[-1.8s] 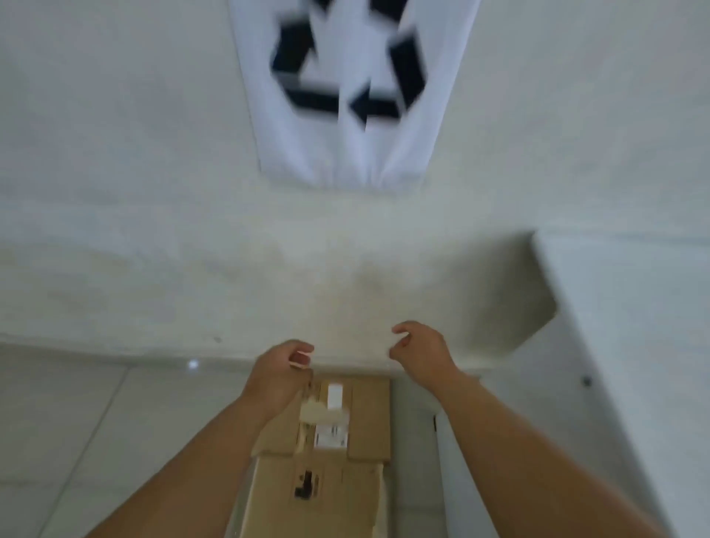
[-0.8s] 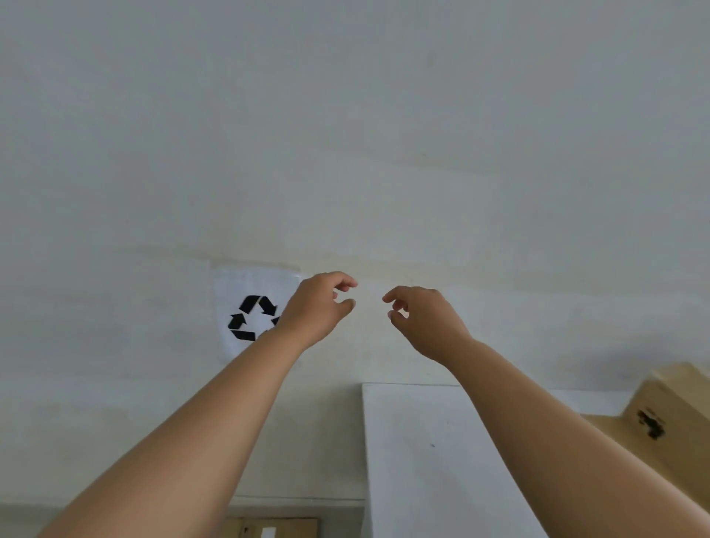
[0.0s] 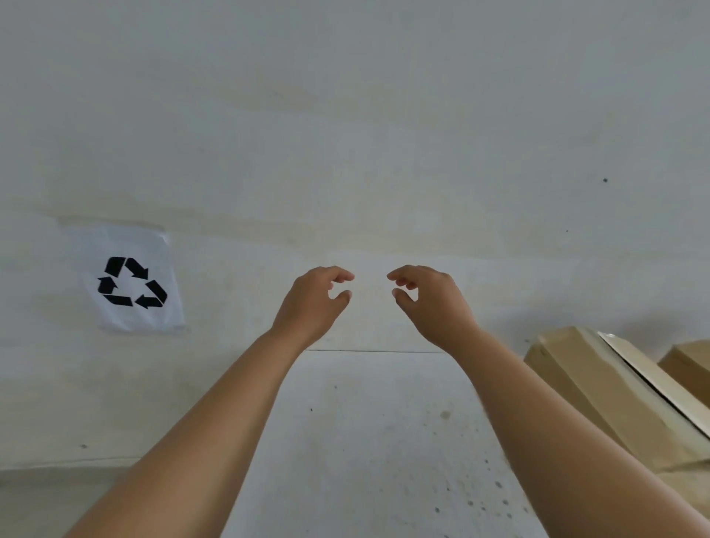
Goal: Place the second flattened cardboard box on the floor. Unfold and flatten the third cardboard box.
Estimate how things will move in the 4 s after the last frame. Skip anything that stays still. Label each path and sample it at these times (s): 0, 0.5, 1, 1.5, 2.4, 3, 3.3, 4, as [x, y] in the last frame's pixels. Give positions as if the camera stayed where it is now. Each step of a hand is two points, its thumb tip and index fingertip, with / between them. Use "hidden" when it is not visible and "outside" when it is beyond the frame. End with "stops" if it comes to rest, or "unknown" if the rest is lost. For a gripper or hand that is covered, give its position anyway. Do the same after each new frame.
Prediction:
PICO cardboard box with barcode labels: [621, 408] [621, 408] [621, 408] [543, 435] [523, 433] [516, 437] [508, 441] [526, 439]
left hand: [347, 289]/[353, 274] [454, 330]/[456, 317] [560, 362]/[560, 350] [677, 380]/[656, 364] [602, 375]/[585, 346] [611, 404]/[562, 385] [607, 409]/[579, 389] [598, 394]/[589, 392]
right hand: [396, 288]/[388, 275] [513, 321]/[500, 312] [602, 366]/[585, 354] [696, 379]/[680, 370] [707, 375]/[686, 348] outside/[694, 385] [685, 412]/[673, 388] [654, 330]/[643, 314]

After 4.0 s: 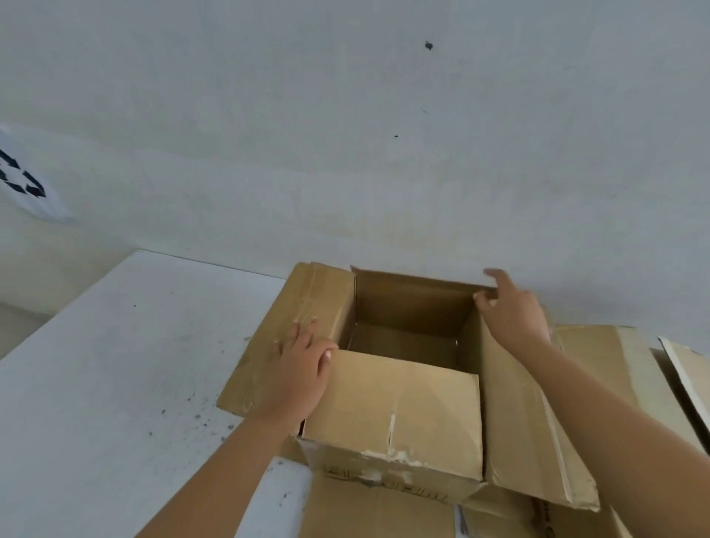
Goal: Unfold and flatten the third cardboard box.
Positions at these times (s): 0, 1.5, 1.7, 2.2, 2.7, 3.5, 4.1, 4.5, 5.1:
PICO cardboard box with barcode labels: [399, 394] [410, 393] [416, 392] [413, 389] [410, 395] [322, 386] [290, 407] [282, 415] [242, 386]
left hand: [325, 349]/[336, 346] [308, 434]/[284, 354] [322, 396]/[317, 358] [325, 358]/[322, 331] [309, 362]/[311, 336] [159, 406]/[200, 388] [139, 501]/[172, 434] [85, 509]/[162, 433] [112, 466]/[104, 457]
right hand: [479, 292]/[486, 270] [459, 306]/[463, 269] [471, 306]/[475, 270] [519, 361]/[534, 335] [580, 402]/[567, 390] [418, 299]/[426, 292] [311, 299]/[325, 291] [280, 334]/[316, 301] [245, 286]/[282, 252]

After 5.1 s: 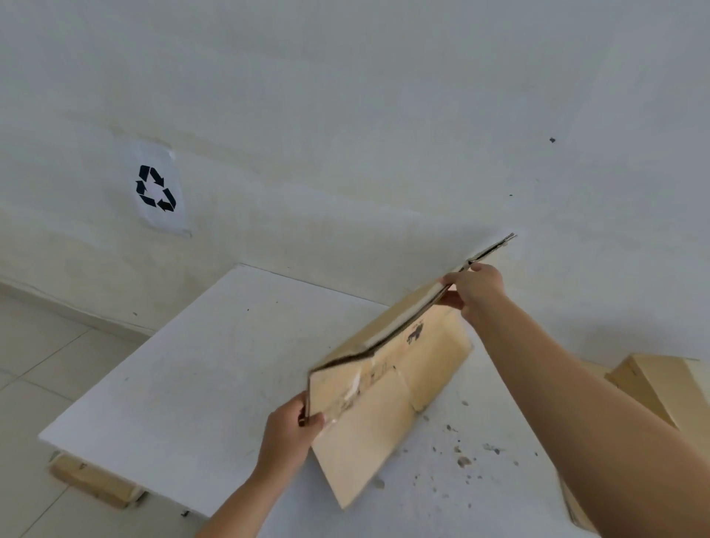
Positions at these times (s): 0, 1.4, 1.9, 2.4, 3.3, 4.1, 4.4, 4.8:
PICO cardboard box with barcode labels: [388, 372] [412, 410] [417, 405] [417, 402] [401, 416] [249, 330] [236, 242] [219, 178]
left hand: [324, 415]/[329, 404] [394, 467]/[396, 434] [386, 367]/[382, 349] [386, 360]/[375, 341] [343, 378]/[334, 340] [184, 299]/[187, 258] [164, 229]/[157, 187] [147, 172]/[134, 130]
right hand: [442, 284]/[459, 263] [507, 433]/[499, 413] [459, 393]/[478, 378] [457, 391]/[480, 376] [462, 417]/[486, 389] [340, 329]/[347, 301] [325, 255]/[330, 221] [307, 205]/[314, 172]

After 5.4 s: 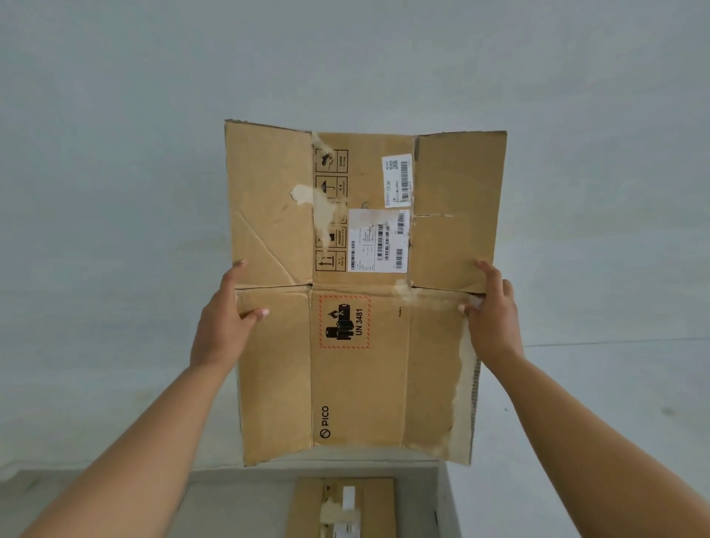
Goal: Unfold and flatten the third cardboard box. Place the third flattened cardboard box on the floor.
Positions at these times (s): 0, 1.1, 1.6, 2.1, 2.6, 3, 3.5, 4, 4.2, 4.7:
PICO cardboard box with barcode labels: [361, 294] [296, 481] outside outside outside outside outside stops
left hand: [268, 309]/[244, 261] [242, 493]/[234, 454] outside/[275, 522] outside/[285, 531] outside outside [303, 480]/[302, 468] [298, 381]/[298, 361] [300, 334]/[300, 312] [401, 284]/[394, 257]
right hand: [477, 305]/[478, 262] [375, 479]/[373, 459] outside/[390, 525] outside/[386, 530] outside/[390, 537] outside [354, 488]/[357, 471] [340, 383]/[341, 360] [347, 336]/[347, 311] [465, 288]/[454, 261]

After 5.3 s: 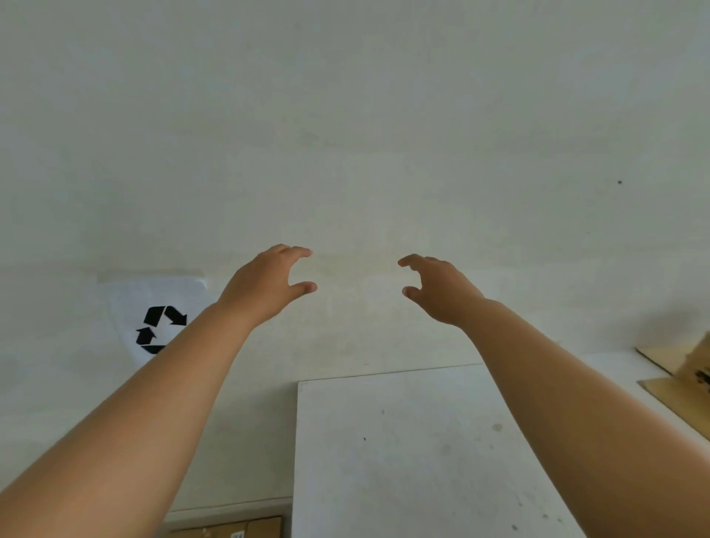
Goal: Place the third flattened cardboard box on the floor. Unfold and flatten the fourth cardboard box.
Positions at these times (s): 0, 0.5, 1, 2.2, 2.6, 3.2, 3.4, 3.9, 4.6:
cardboard box with torn tape strip: [683, 383] [683, 383] [683, 383] [683, 383] outside outside outside outside outside
left hand: [317, 281]/[312, 248] [433, 284]/[421, 254] [543, 303]/[527, 281] outside outside outside outside outside outside/[690, 374]
right hand: [405, 284]/[401, 258] [470, 284]/[460, 260] [576, 307]/[559, 291] outside outside outside outside outside outside

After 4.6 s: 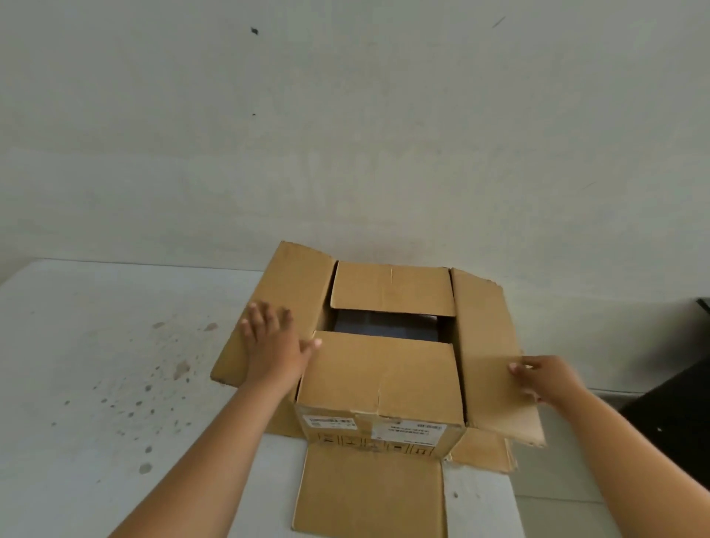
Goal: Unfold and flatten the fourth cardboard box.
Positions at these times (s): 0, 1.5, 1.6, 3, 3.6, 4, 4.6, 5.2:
cardboard box with torn tape strip: [383, 361] [383, 368] [389, 374] [402, 368] [367, 356] [351, 358] [344, 367] [338, 372]
left hand: [317, 333]/[285, 300] [279, 404]/[292, 419] [299, 443]/[290, 443] [324, 381]/[322, 346] [246, 357]/[257, 345] [199, 388]/[221, 380] [203, 368]/[205, 381] [205, 413]/[221, 386]
right hand: [507, 368]/[516, 366] [434, 280]/[440, 238] [437, 281]/[438, 240] [535, 370]/[538, 374] [452, 298]/[452, 308] [391, 266]/[402, 275] [318, 295]/[345, 291] [320, 284]/[326, 279]

